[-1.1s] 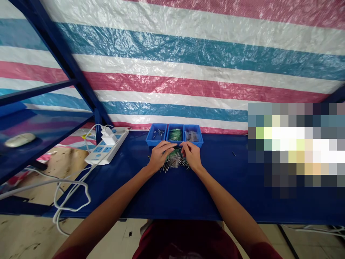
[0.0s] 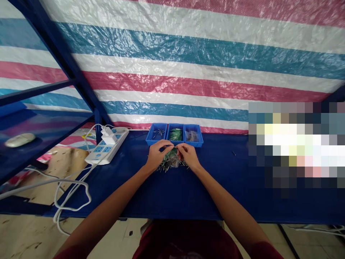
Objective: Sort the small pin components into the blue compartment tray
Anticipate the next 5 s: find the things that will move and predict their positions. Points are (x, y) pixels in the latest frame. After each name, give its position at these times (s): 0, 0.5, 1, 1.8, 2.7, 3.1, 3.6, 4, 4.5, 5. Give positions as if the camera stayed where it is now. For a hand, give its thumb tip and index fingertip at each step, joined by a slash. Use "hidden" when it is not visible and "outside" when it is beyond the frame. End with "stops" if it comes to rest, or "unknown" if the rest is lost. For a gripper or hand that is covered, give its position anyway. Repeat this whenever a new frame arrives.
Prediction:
small metal pin: (176, 147) (176, 146) (174, 146) (158, 135) hidden hidden hidden hidden hidden hidden
small metal pin: hidden hidden hidden hidden (167, 146) (174, 146) (176, 146) stops
left hand: (173, 146)/(174, 146) (173, 146)/(173, 145) (173, 146)/(171, 149) (157, 135)/(158, 133) (165, 148)/(165, 149) (171, 147)/(170, 148) (173, 147)/(172, 146) (173, 147)/(172, 145) (171, 145)/(172, 141) (173, 147)/(173, 140)

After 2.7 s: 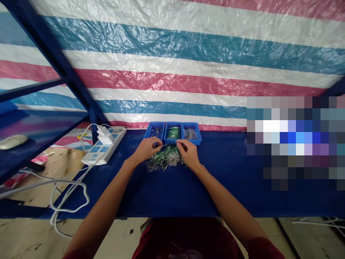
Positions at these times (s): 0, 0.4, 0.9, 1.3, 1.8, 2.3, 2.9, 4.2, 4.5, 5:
small metal pin: (165, 145) (171, 145) (173, 144) (173, 144) (173, 140) (174, 142) (174, 145) (172, 145) (173, 145) (159, 134)
left hand: (162, 147)/(163, 148) (169, 146)/(168, 147) (171, 146)/(170, 145) (171, 146)/(170, 143) (168, 143)/(170, 140) (171, 146)/(170, 139) (172, 146)/(172, 144) (170, 144)/(169, 147) (171, 145)/(170, 144) (159, 137)/(161, 135)

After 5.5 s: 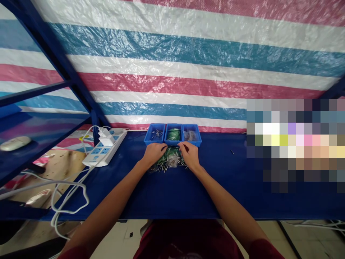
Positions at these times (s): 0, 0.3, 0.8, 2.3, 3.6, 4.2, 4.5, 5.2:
left hand: (166, 148)/(167, 147) (164, 148)/(164, 148) (163, 149)/(163, 149) (166, 151)/(167, 151) (170, 144)/(171, 142) (170, 144)/(169, 145) (167, 142)/(162, 151) (162, 161)/(164, 143)
right hand: (180, 144)/(176, 147) (179, 144)/(176, 148) (179, 144)/(175, 148) (176, 147)/(174, 150) (180, 143)/(176, 145) (175, 148)/(172, 148) (178, 145)/(175, 147) (181, 152)/(180, 149)

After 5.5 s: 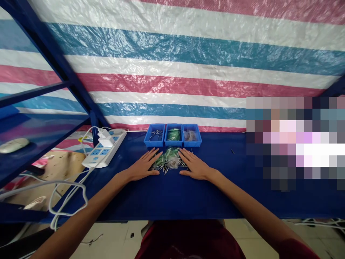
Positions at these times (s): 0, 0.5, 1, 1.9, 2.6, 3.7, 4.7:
left hand: (160, 173)/(163, 152) (170, 163)/(168, 147) (172, 174)/(171, 151) (173, 166)/(173, 150) (172, 144)/(174, 141) (171, 147)/(171, 146) (169, 144)/(170, 144)
right hand: (180, 174)/(178, 152) (173, 162)/(175, 147) (176, 163)/(180, 146) (190, 151)/(190, 153) (184, 146)/(184, 147) (178, 145)/(176, 147) (180, 145)/(177, 147)

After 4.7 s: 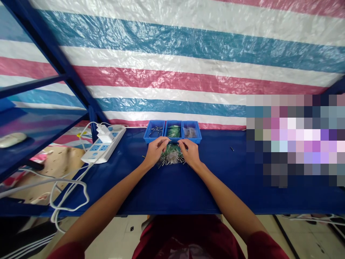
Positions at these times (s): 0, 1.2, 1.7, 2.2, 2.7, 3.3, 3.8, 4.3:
right hand: (179, 142)/(176, 144) (174, 147)/(172, 148) (177, 144)/(175, 144) (177, 144)/(174, 144) (179, 142)/(175, 142) (179, 142)/(175, 143) (174, 147)/(171, 147) (177, 143)/(174, 146)

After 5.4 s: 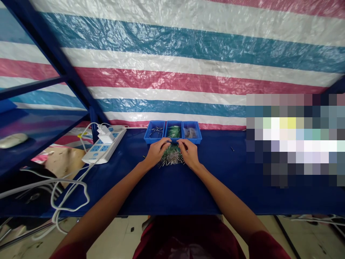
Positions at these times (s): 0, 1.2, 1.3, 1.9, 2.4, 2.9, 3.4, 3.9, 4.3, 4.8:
small metal pin: (174, 142) (171, 145) (171, 146) (174, 143) (174, 142) (171, 145) (168, 140) (161, 136) hidden hidden
left hand: (170, 143)/(171, 143) (169, 142)/(166, 146) (170, 143)/(166, 147) (169, 142)/(169, 143) (169, 142)/(170, 143) (169, 143)/(172, 141) (165, 138)/(163, 145) (163, 135)/(163, 137) (167, 154)/(163, 146) (165, 151)/(164, 149)
right hand: (180, 142)/(176, 142) (174, 148)/(172, 148) (173, 148)/(172, 149) (179, 143)/(175, 142) (181, 142)/(177, 142) (174, 147)/(173, 149) (178, 144)/(175, 146) stops

